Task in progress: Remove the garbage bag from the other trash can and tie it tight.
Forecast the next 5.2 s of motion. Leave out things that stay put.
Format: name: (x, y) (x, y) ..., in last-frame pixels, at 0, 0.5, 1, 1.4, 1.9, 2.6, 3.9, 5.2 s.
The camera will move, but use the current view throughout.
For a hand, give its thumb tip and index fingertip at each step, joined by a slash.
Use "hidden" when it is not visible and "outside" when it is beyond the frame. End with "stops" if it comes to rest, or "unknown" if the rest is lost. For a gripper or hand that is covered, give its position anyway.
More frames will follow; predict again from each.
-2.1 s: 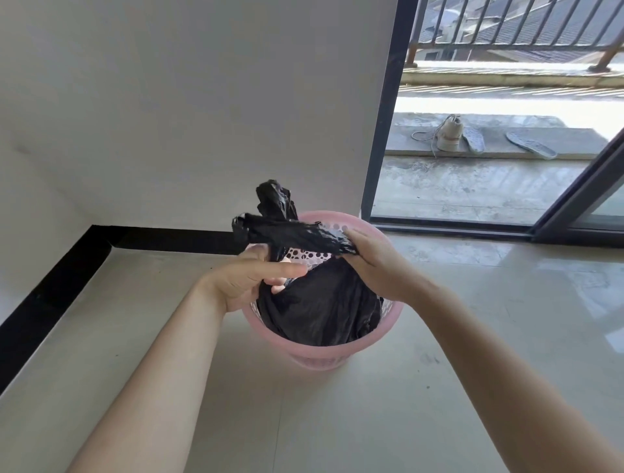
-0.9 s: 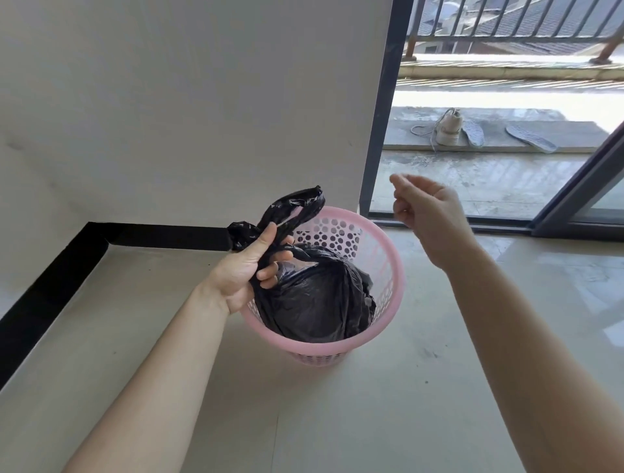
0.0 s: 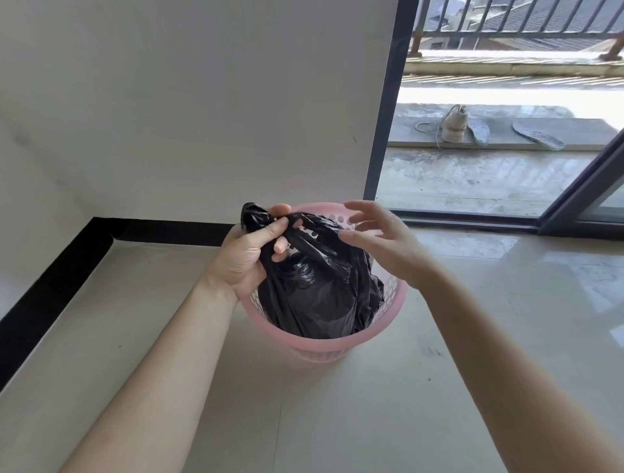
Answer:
left hand: (287, 223)/(291, 212) (287, 223)/(291, 216) (286, 212)/(286, 212) (260, 199)/(284, 206) (219, 228)/(228, 242) (302, 287)/(292, 277) (316, 197)/(301, 222) (318, 233)/(328, 237)
right hand: (341, 230)/(342, 208) (327, 245)/(332, 254) (338, 253)/(330, 233) (384, 197)/(376, 206) (440, 238)/(441, 241) (366, 275)/(385, 270) (345, 228)/(331, 213) (326, 238)/(335, 253)

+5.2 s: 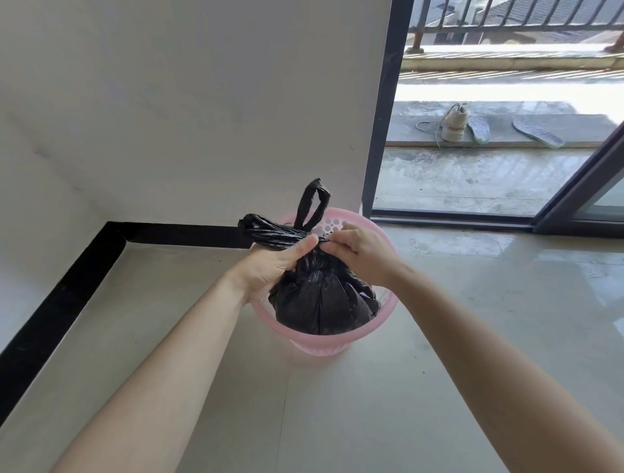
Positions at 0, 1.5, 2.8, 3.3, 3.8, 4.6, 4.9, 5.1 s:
left hand: (316, 241)/(324, 244) (304, 227)/(309, 237) (294, 254)/(289, 249) (300, 247)/(296, 240) (302, 253)/(295, 243) (307, 248)/(298, 243) (294, 259)/(287, 251) (288, 244)/(268, 234)
right hand: (324, 244)/(332, 257) (351, 219)/(345, 229) (319, 260)/(317, 255) (306, 270)/(322, 261) (306, 269)/(322, 270) (321, 251)/(322, 248) (352, 246)/(354, 246) (353, 248)/(353, 247)

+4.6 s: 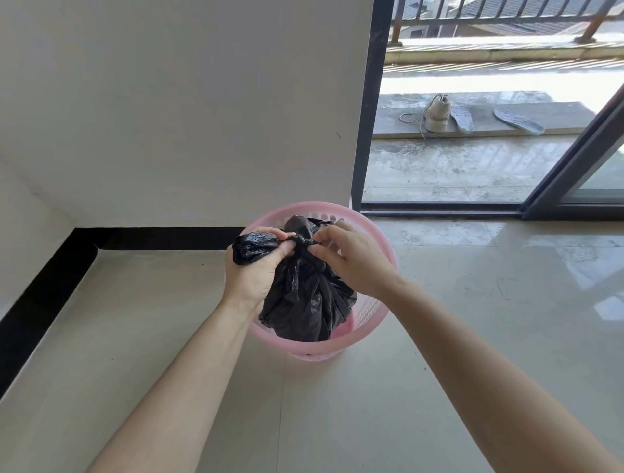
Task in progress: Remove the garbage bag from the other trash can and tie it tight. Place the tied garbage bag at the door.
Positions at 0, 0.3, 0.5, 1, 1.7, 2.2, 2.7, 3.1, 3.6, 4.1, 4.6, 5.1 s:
filled black garbage bag: (305, 288) (318, 285) (317, 285) (318, 289) outside hidden hidden hidden hidden hidden hidden hidden
left hand: (298, 244)/(288, 238) (284, 256)/(275, 248) (277, 241)/(254, 231) (305, 270)/(303, 254) outside unknown
right hand: (313, 246)/(313, 244) (346, 240)/(348, 239) (347, 242)/(347, 240) (335, 254)/(338, 255) outside unknown

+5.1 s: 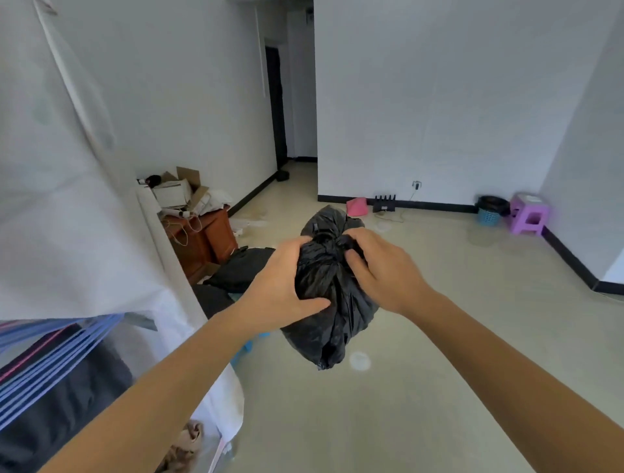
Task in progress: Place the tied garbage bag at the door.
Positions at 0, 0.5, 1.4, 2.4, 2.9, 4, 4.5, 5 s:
filled black garbage bag: (330, 291) (327, 197) (302, 147) (288, 125) (290, 121) (284, 123) (278, 127) (280, 161)
left hand: (330, 298)/(312, 238) (322, 187)/(321, 170) (297, 148)/(296, 134) (288, 120)/(287, 115) (287, 115)/(289, 112) (282, 117)/(282, 117) (275, 122)/(275, 122) (277, 157)/(276, 156)
right hand: (349, 249)/(343, 239) (336, 174)/(333, 171) (304, 132)/(303, 133) (289, 123)/(289, 115) (291, 118)/(291, 112) (285, 119)/(285, 117) (280, 123)/(280, 121) (282, 157)/(283, 158)

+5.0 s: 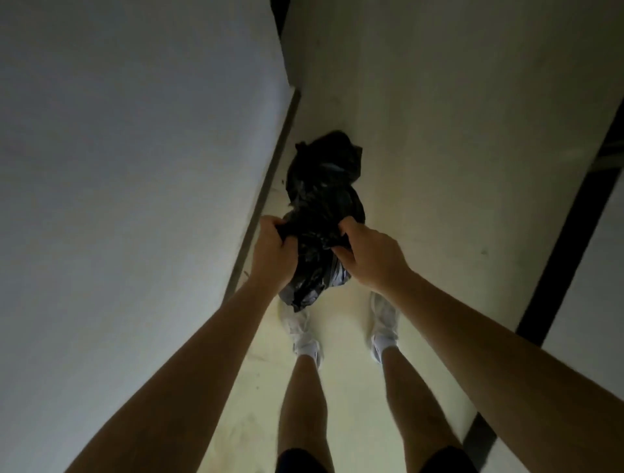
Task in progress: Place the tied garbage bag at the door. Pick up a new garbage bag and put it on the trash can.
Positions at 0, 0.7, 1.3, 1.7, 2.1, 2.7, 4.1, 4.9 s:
left hand: (285, 238)/(283, 228) (288, 229)/(269, 205) unknown
right hand: (335, 245)/(343, 230) (336, 221)/(336, 197) unknown

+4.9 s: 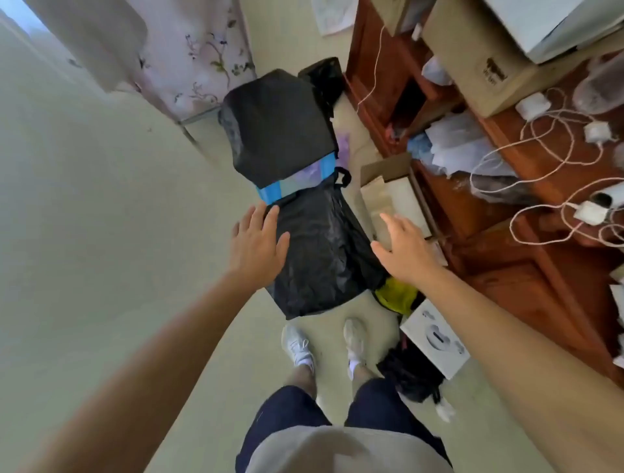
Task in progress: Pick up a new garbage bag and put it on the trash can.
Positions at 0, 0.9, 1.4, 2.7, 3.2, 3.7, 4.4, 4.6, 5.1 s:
empty black garbage bag: (320, 250) (273, 238) outside outside outside outside outside outside outside
left hand: (286, 229)/(273, 204) (232, 246)/(233, 241) outside outside outside outside outside outside outside
right hand: (373, 239)/(384, 211) (314, 232)/(330, 223) outside outside outside outside outside outside outside

